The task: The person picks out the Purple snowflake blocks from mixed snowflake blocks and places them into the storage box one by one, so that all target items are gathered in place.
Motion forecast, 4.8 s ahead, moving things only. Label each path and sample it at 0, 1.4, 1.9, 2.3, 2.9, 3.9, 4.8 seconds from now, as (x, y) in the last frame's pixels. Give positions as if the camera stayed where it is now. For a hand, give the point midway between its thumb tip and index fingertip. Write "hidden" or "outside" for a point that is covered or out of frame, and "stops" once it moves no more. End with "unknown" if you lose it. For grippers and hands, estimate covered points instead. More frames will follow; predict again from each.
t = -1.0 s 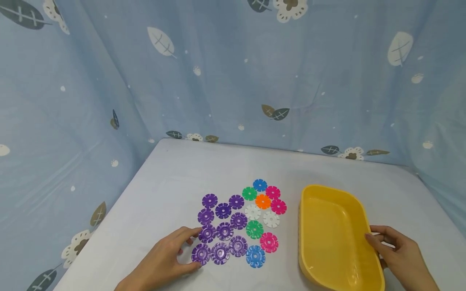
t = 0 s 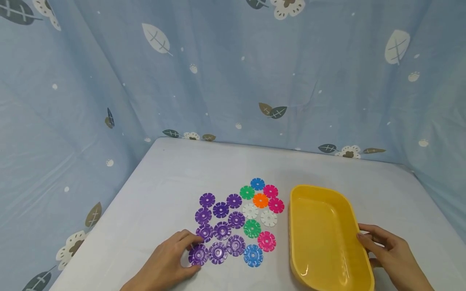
purple snowflake block: (198, 255) (206, 259) (233, 262) (253, 263) (283, 268) (327, 267) (346, 265)
left hand: (200, 258) (210, 266) (239, 269) (260, 271) (290, 274) (333, 274) (354, 272)

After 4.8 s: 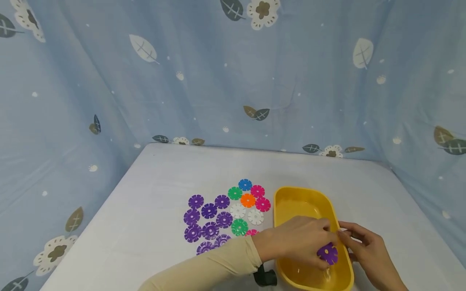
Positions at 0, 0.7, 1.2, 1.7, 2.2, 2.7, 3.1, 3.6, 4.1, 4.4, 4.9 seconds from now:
purple snowflake block: (327, 254) (325, 273) (325, 277) (326, 277) (325, 277) stops
left hand: (335, 261) (330, 280) (329, 287) (332, 287) (331, 287) (336, 279) (336, 269) (338, 273) (327, 276) (312, 274) (300, 277)

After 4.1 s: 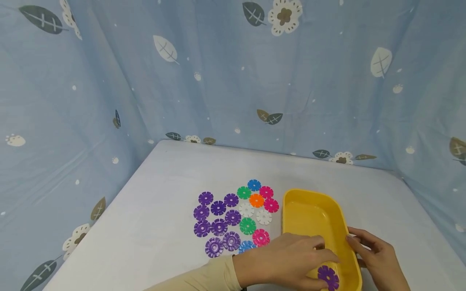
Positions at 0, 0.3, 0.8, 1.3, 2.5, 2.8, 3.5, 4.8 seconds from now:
left hand: (334, 278) (319, 274) (307, 276) outside outside (242, 289) (227, 280) (198, 247)

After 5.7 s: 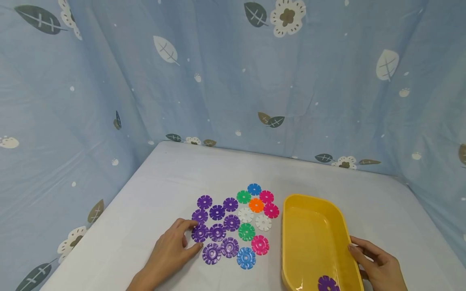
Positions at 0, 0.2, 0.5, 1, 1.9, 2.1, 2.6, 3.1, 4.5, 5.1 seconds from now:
purple snowflake block: (199, 233) (200, 233) (200, 233) (199, 232) (197, 236) (196, 238) (192, 241) (191, 245) (211, 277) (234, 285)
left hand: (198, 237) (199, 235) (199, 234) (199, 233) (200, 240) (199, 241) (195, 244) (194, 249) (215, 284) outside

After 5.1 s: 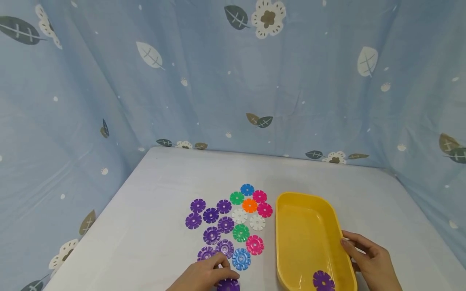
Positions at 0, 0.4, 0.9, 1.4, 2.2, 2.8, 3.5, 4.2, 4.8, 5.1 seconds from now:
purple snowflake block: (229, 286) (242, 290) (252, 290) (264, 285) (292, 270) (303, 265) (314, 255) (322, 245) stops
left hand: outside outside outside outside (299, 278) (310, 274) (321, 264) (328, 254) stops

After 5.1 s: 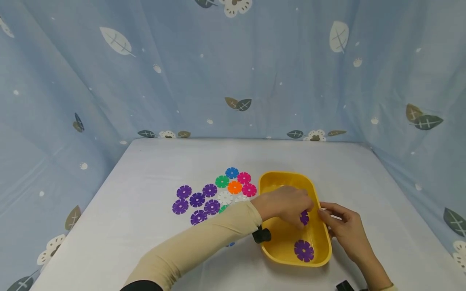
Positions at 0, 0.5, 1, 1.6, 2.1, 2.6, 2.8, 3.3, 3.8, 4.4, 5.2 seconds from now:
purple snowflake block: (304, 217) (302, 221) (301, 225) (303, 227) (305, 230) stops
left hand: (304, 226) (301, 230) (300, 231) (304, 234) (304, 237) (304, 236) (304, 235) (304, 231) (306, 263) outside (249, 283)

